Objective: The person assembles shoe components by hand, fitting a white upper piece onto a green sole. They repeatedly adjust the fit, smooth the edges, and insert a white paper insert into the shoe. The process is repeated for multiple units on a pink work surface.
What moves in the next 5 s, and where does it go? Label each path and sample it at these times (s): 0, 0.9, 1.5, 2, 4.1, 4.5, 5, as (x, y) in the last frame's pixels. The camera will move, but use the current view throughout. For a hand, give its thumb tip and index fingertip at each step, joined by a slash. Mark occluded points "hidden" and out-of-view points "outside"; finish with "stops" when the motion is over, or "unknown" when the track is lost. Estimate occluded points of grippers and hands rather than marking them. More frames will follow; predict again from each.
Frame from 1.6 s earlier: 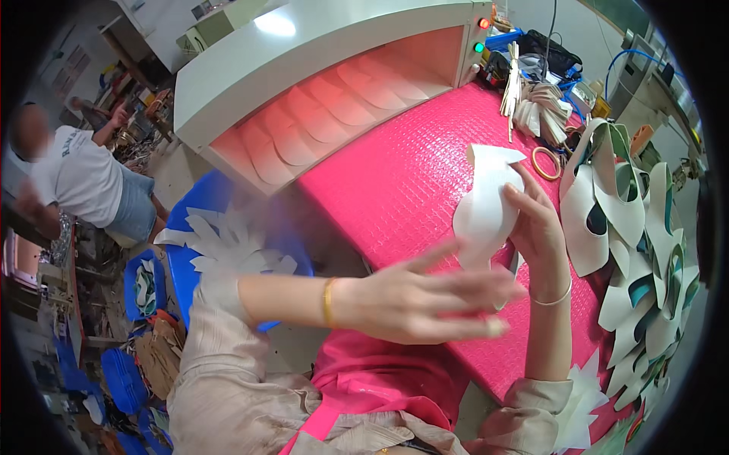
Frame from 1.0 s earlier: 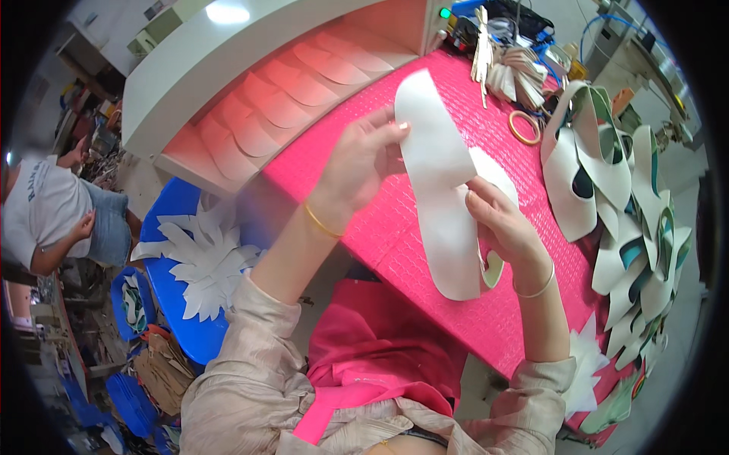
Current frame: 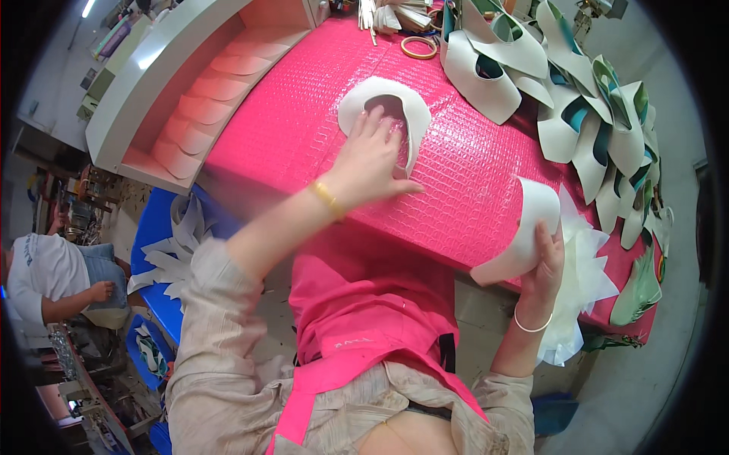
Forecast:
white shoe upper with green and teal lining: (385, 116) (407, 103) (411, 99) (444, 113) (436, 136) (429, 149) (429, 143)
white curved insert sheet: (526, 233) (439, 110) (443, 94) (465, 74) (445, 164) (432, 174) (417, 181)
left hand: (416, 184)/(406, 149) (375, 83)/(426, 106) (422, 81)/(435, 97) (444, 22)/(457, 40) (411, 198)/(418, 189) (402, 203)/(403, 202) (424, 163)/(422, 131)
right hand: (537, 224)/(537, 199) (433, 122)/(459, 91) (440, 115)/(484, 81) (452, 122)/(499, 96) (471, 132)/(474, 124) (445, 138)/(458, 125) (451, 121)/(459, 117)

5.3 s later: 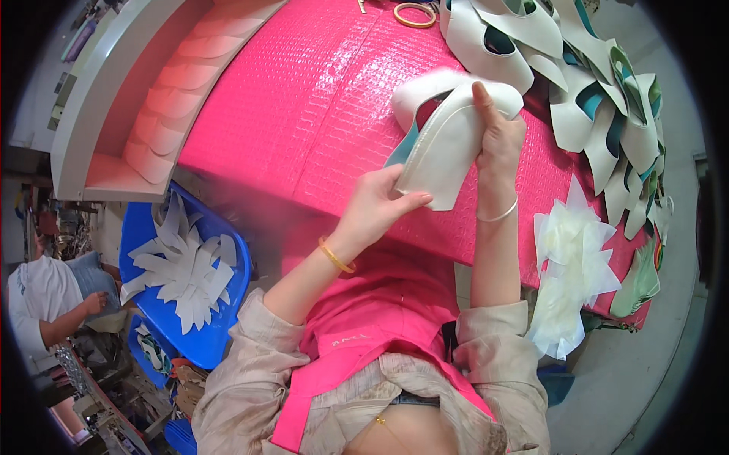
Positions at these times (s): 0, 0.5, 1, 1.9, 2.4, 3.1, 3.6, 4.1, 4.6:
white shoe upper with green and teal lining: (444, 131) (398, 96) (405, 94) (414, 99) (412, 116) (389, 89) (366, 93) (390, 97) (455, 86)
white curved insert sheet: (444, 154) (396, 112) (401, 115) (422, 130) (448, 136) hidden hidden hidden hidden
left hand: (427, 194)/(426, 179) (377, 84)/(395, 87) (353, 71)/(384, 79) (430, 172)/(432, 158) (454, 192)/(456, 189) (387, 136)/(336, 101) (321, 97)/(306, 98) (277, 64)/(369, 31) (385, 102)/(435, 75)
right hand: (478, 85)/(474, 89) (427, 133)/(411, 108) (423, 149)/(409, 145) (471, 120)/(448, 140) (491, 111)/(457, 130) (378, 117)/(379, 99) (390, 65)/(402, 64) (467, 91)/(477, 80) (553, 41)/(500, 40)

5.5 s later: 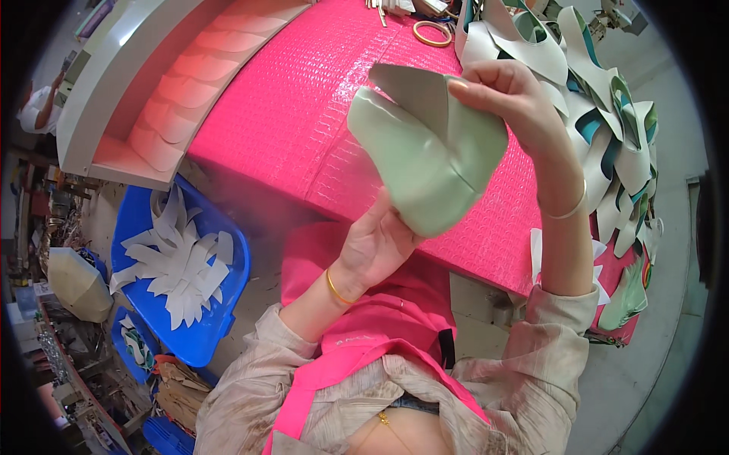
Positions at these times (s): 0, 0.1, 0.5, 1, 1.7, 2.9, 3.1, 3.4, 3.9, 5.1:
white shoe upper with green and teal lining: (431, 148) (438, 160) (441, 168) (443, 163) (434, 172) (394, 157) (395, 159) (397, 155) (399, 155) (498, 148)
left hand: (384, 184)/(422, 166) (381, 176)/(409, 160) (415, 219)/(425, 173) (441, 209)/(439, 188) (410, 204)/(411, 198) (425, 201)/(432, 186) (417, 214)/(422, 193) (433, 215)/(438, 192) (452, 213)/(457, 190) (458, 199)/(460, 190)
right hand: (455, 88)/(463, 108) (463, 128)/(478, 137) (448, 140)/(434, 114) (484, 204)/(479, 194) (458, 203)/(448, 192) (439, 184)/(443, 169) (437, 184)/(442, 168) (454, 178)/(450, 169) (461, 178)/(461, 168) (486, 184)/(478, 168)

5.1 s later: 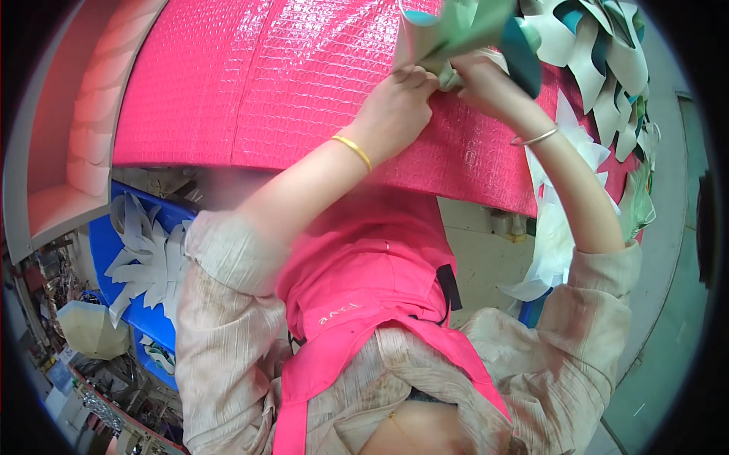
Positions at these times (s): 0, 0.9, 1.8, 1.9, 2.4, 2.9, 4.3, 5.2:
white shoe upper with green and teal lining: (461, 40) (509, 38) (439, 75) (430, 80) (436, 60) (433, 62) (422, 60) (440, 64)
left hand: (422, 109)/(423, 98) (439, 110)/(440, 102) (367, 163)/(369, 149) (370, 162)/(373, 144) (394, 161)/(400, 130) (410, 157)/(409, 128) (451, 131)/(443, 103) (387, 165)/(388, 131)
right hand: (455, 86)/(440, 68) (497, 97)/(487, 74) (384, 109)/(378, 86) (388, 108)/(384, 87) (409, 105)/(404, 89) (438, 101)/(426, 85) (443, 70)/(427, 60) (422, 153)/(409, 100)

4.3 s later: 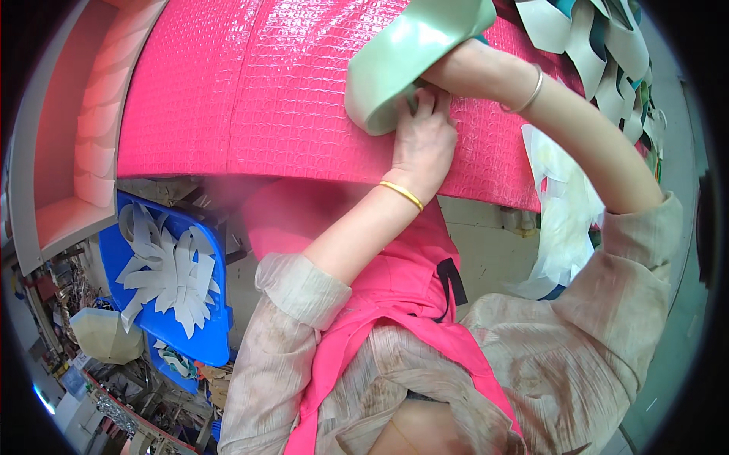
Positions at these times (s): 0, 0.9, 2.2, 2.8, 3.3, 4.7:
white shoe upper with green and teal lining: (410, 55) (425, 57) (412, 57) (430, 92) (398, 97) (387, 94)
left hand: (445, 126)/(435, 98) (378, 165)/(377, 131) (387, 172)/(394, 148) (426, 184)/(435, 155) (425, 187)/(434, 156) (404, 177)/(405, 148)
right hand: (432, 64)/(416, 55) (415, 150)/(397, 97) (461, 148)/(452, 134) (494, 152)/(478, 132) (459, 126)/(445, 112) (430, 123)/(431, 118)

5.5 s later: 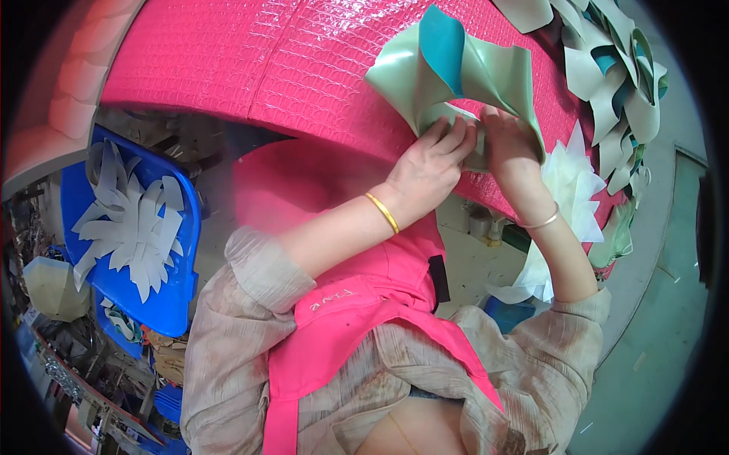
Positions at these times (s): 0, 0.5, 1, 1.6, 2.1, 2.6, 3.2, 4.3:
white shoe upper with green and teal lining: (458, 85) (451, 88) (515, 125) (440, 83) (476, 91) (433, 88) (403, 108) (414, 128)
left hand: (457, 167)/(468, 135) (473, 174)/(482, 145) (440, 196)/(434, 185) (401, 152)/(362, 103) (470, 18)/(434, 11) (421, 90)/(414, 44) (363, 59)/(353, 36) (390, 155)/(395, 121)
right hand: (491, 134)/(481, 111) (512, 174)/(503, 147) (495, 189)/(487, 154) (482, 88)/(489, 63) (494, 127)/(495, 116) (478, 80)/(470, 77) (441, 78)/(439, 77) (398, 81)/(395, 67)

